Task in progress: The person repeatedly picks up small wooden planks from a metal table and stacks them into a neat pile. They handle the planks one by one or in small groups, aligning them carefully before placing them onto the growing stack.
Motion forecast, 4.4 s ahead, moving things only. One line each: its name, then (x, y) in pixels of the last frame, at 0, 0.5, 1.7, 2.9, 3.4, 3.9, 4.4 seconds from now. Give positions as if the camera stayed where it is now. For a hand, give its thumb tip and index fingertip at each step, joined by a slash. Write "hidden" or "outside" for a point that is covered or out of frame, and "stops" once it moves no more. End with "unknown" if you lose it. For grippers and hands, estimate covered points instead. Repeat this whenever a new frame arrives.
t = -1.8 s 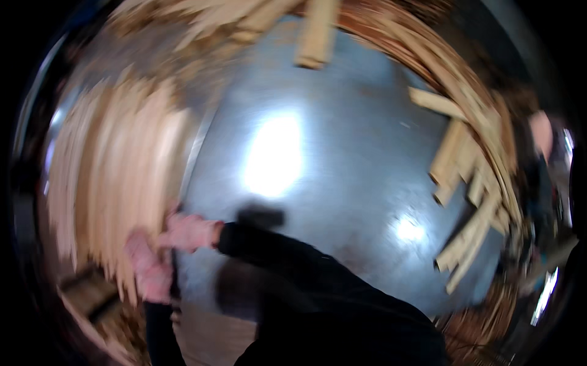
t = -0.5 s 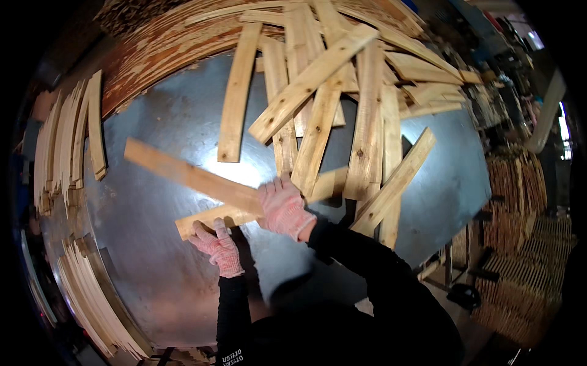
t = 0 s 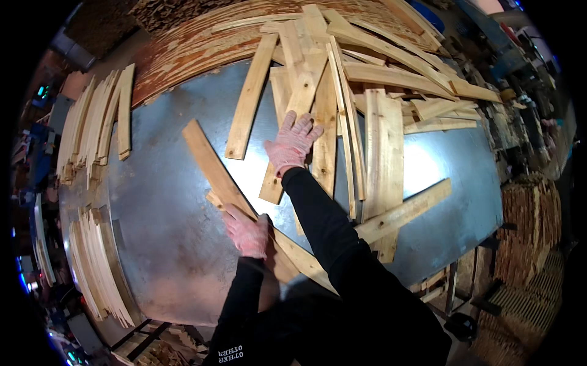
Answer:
tan wooden plank: (229, 190) (191, 155) hidden hidden hidden hidden hidden
pale wooden plank: (283, 245) (288, 232) hidden hidden hidden hidden hidden
wooden plank with dark knots: (295, 112) (245, 222) (291, 247) stops
knotty wooden plank: hidden hidden (138, 268) (145, 283) stops
light brown wooden plank: hidden hidden hidden (214, 240) (467, 280) (454, 239) hidden
bundle of pale wooden planks: hidden hidden (222, 194) (182, 246) (198, 247) (188, 240) (217, 250)
left hand: (261, 214)/(223, 205) (253, 224)/(252, 220) (163, 290)/(157, 291) (191, 274)/(183, 268) (215, 262)/(206, 257) (210, 263)/(210, 255) (239, 262)/(225, 262)
right hand: (275, 137)/(300, 110) (296, 191)/(317, 163) (257, 264)/(256, 236) (241, 296)/(255, 264) (424, 293)/(437, 290) (442, 249)/(441, 249) (392, 253)/(415, 232)

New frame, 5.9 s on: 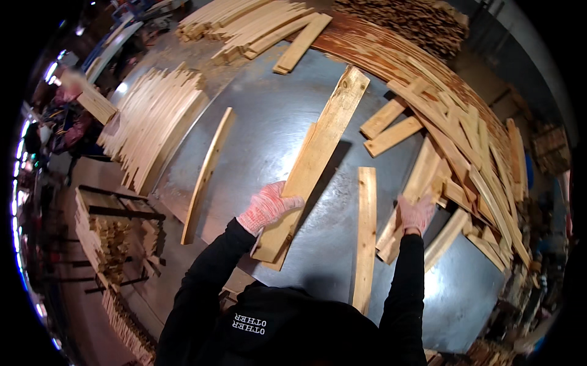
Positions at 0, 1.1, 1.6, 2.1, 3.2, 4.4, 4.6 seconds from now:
wooden plank with dark knots: (365, 238) (365, 238) (365, 238) (365, 238) (317, 186) hidden hidden
rough yellowish wooden plank: (312, 160) (230, 174) (159, 233) outside hidden hidden hidden
bundle of pale wooden planks: (293, 183) (291, 198) (291, 198) (291, 198) (305, 182) (279, 188) (281, 189)
small bunch of wooden planks: (413, 197) (413, 197) (413, 197) hidden (352, 230) hidden hidden
streaked wooden plank: hidden hidden hidden hidden hidden (370, 236) (376, 224)
left hand: (302, 200)/(297, 190) (217, 207)/(207, 202) (172, 261)/(169, 257) outside (304, 242)/(278, 213) (261, 225)/(255, 200) (259, 235)/(248, 202)
right hand: (401, 198)/(433, 192) (415, 207)/(426, 175) (414, 196)/(418, 161) (320, 232)/(313, 209) (354, 230)/(342, 227) (359, 217)/(380, 200) (373, 197)/(384, 184)

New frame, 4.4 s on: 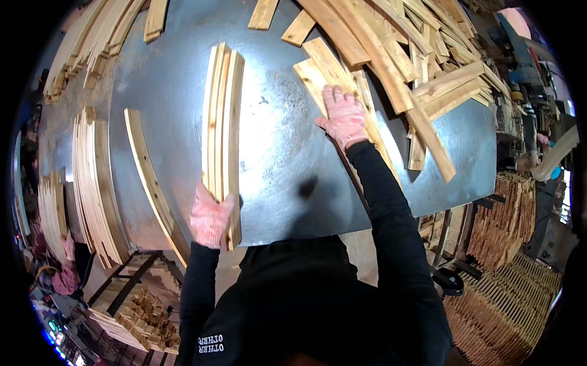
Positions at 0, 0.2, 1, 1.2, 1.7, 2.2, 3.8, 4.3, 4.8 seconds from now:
bundle of pale wooden planks: (222, 146) (224, 146) (234, 135) (234, 131) (220, 142) (221, 149) stops
streaked wooden plank: (344, 128) (341, 113) (340, 98) (274, 111) (249, 123) (249, 123) (249, 123) (264, 134) (256, 146)
reddish wooden planks: hidden hidden hidden hidden (325, 46) (308, 74) (292, 117) (310, 127) (275, 137)
left hand: (232, 195)/(208, 177) (239, 205)/(205, 185) (244, 195)/(208, 174) (255, 195)/(210, 175) (263, 188)/(224, 165) (296, 106)/(306, 111) (313, 149)/(286, 145) (300, 190)/(267, 173) (225, 185)/(211, 180)
right hand: (318, 117)/(328, 87) (319, 89)/(321, 69) (339, 111)/(351, 90) (262, 111)/(272, 101) (319, 67)/(322, 55) (336, 102)/(338, 87) (354, 72)/(362, 59) (307, 167)/(333, 135) (273, 166)/(289, 134)

